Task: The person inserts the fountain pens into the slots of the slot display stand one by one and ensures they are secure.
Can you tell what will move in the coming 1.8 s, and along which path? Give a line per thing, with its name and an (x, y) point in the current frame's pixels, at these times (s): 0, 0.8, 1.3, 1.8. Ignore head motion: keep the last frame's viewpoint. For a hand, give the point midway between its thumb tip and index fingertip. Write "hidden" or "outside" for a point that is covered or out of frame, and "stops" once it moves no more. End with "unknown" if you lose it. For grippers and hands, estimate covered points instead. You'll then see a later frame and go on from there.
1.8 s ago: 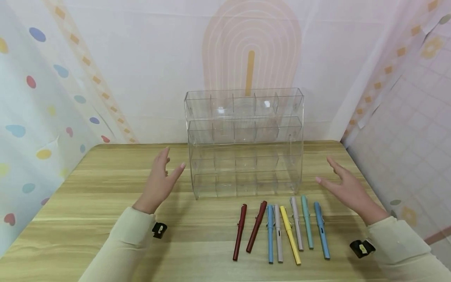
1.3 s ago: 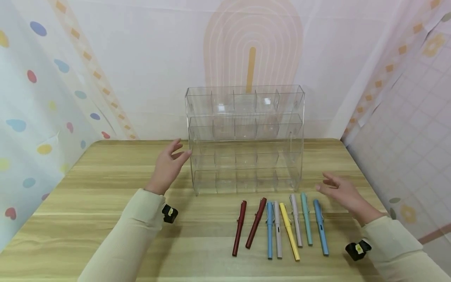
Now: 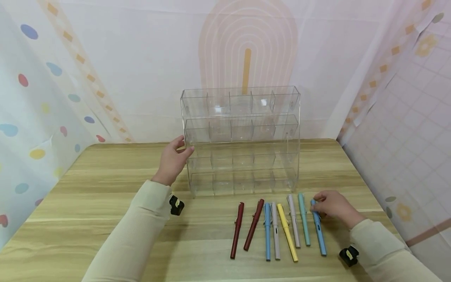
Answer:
blue fountain pen: (319, 227) (320, 224) (324, 194) (320, 158)
right hand: (301, 202) (305, 199) (315, 170) (320, 136)

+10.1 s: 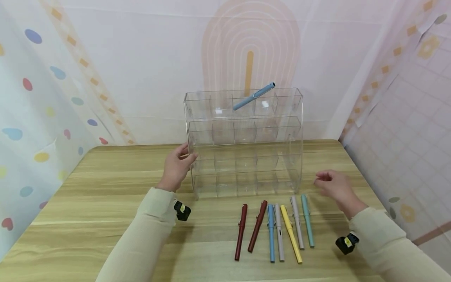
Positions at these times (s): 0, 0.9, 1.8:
mint green fountain pen: (308, 221) (308, 221) (316, 215)
right hand: (303, 178) (291, 199) (302, 192)

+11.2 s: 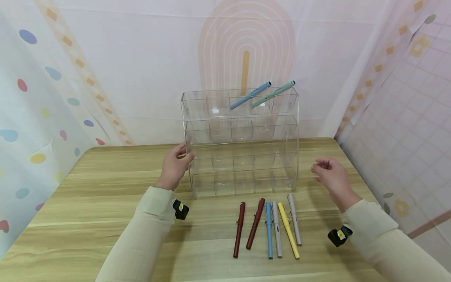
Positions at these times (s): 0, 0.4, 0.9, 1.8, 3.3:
light gray fountain pen: (295, 219) (295, 219) (295, 219) (296, 221) (301, 186)
right hand: (302, 163) (292, 185) (283, 194) (278, 199) (293, 163)

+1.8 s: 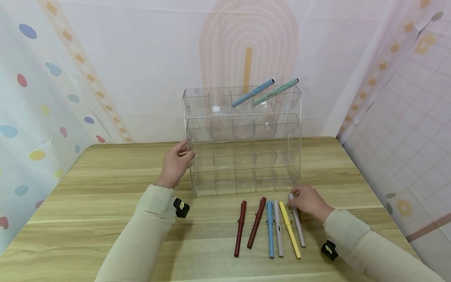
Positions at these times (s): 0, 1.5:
light gray fountain pen: (297, 220) (304, 186)
right hand: (279, 198) (296, 162)

